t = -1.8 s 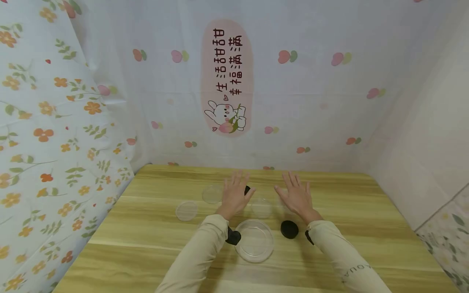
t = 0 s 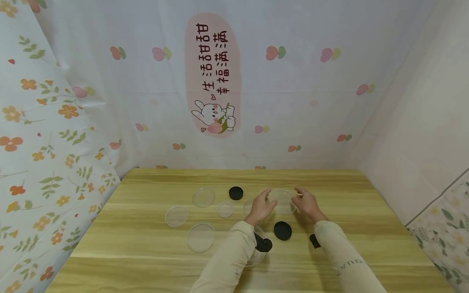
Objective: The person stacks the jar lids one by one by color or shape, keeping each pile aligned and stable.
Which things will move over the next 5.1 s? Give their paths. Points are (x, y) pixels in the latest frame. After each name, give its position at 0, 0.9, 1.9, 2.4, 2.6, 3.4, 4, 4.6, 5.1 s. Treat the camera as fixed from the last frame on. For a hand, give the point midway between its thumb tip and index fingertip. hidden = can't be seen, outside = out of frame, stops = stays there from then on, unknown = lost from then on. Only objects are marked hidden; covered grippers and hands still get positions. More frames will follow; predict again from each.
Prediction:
large clear plastic lid: (282, 201) (283, 201) (287, 206) (288, 206) (290, 207) (284, 199) (270, 198) (260, 215) (254, 223)
left hand: (276, 194) (278, 201) (281, 208) (281, 209) (284, 204) (275, 194) (260, 192) (249, 207) (243, 215)
right hand: (296, 193) (300, 200) (304, 203) (305, 203) (306, 204) (301, 193) (288, 193) (272, 203) (265, 211)

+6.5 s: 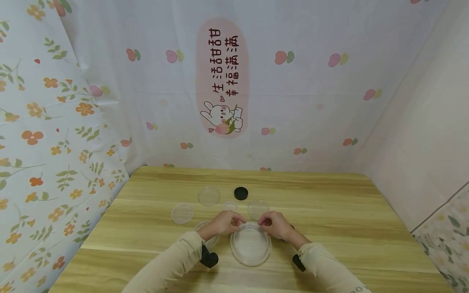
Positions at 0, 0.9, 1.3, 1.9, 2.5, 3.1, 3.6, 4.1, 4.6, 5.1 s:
left hand: (244, 227) (244, 229) (245, 230) (244, 229) (240, 222) (220, 200) (204, 186) (201, 190) (201, 195) (202, 198)
right hand: (262, 228) (262, 229) (262, 229) (262, 229) (256, 219) (240, 206) (229, 194) (223, 193) (221, 195) (220, 197)

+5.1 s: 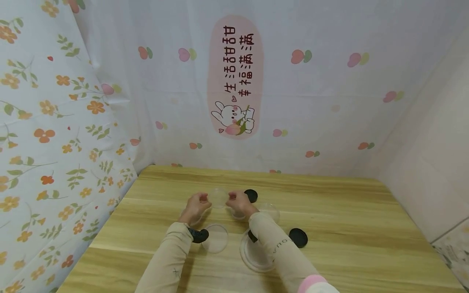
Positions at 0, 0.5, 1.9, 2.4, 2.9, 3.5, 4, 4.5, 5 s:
small clear plastic lid: (218, 198) (219, 202) (220, 202) (221, 198) (226, 198) (236, 202) (249, 217) (262, 227) (263, 238)
left hand: (211, 200) (209, 203) (211, 201) (212, 196) (217, 195) (229, 199) (241, 212) (254, 224) (256, 229)
right hand: (229, 199) (230, 200) (232, 195) (234, 192) (239, 193) (248, 195) (261, 208) (274, 221) (274, 230)

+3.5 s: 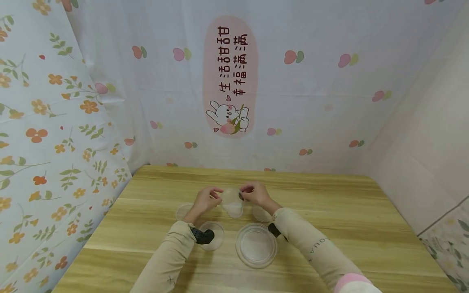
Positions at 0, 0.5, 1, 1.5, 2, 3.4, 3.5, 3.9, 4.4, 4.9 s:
small clear plastic lid: (232, 200) (244, 215) (257, 224) (258, 235) (257, 239) (258, 243) stops
left hand: (224, 197) (237, 210) (249, 221) (251, 226) (251, 231) (251, 233) (251, 233) (252, 233) (244, 225) (225, 218)
right hand: (244, 193) (256, 205) (269, 218) (269, 227) (268, 231) (267, 233) (267, 233) (267, 233) (265, 230) (252, 221)

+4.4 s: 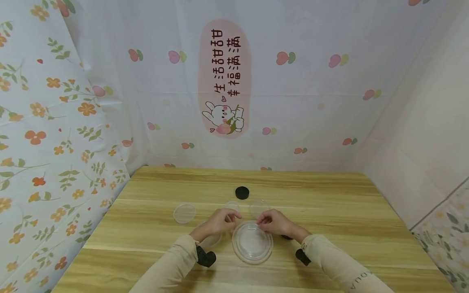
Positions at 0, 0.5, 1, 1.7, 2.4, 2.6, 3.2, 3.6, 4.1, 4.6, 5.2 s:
medium translucent plastic lid: (208, 234) (208, 234) (208, 234) (208, 234) (207, 235) (207, 234) (209, 233) (215, 229) (230, 226) (244, 229) (252, 234)
left hand: (241, 222) (222, 216) (208, 217) (203, 222) (203, 225) (203, 225) (203, 223) (208, 219) (224, 217) (237, 218) (245, 225)
right hand: (261, 227) (248, 218) (228, 218) (221, 223) (220, 226) (220, 226) (220, 222) (226, 218) (243, 215) (255, 218) (263, 225)

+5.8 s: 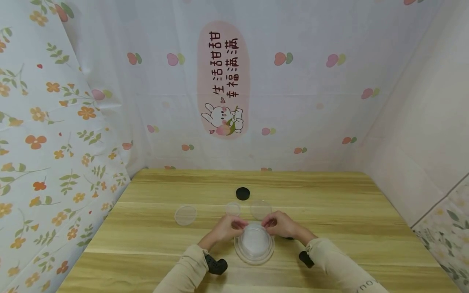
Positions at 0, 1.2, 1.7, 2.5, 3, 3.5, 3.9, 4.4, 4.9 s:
left hand: (248, 229) (247, 228) (247, 224) (254, 209) (251, 201) (256, 206) (256, 208) (257, 210) (257, 215)
right hand: (266, 230) (266, 229) (268, 228) (273, 206) (269, 200) (270, 202) (272, 206) stops

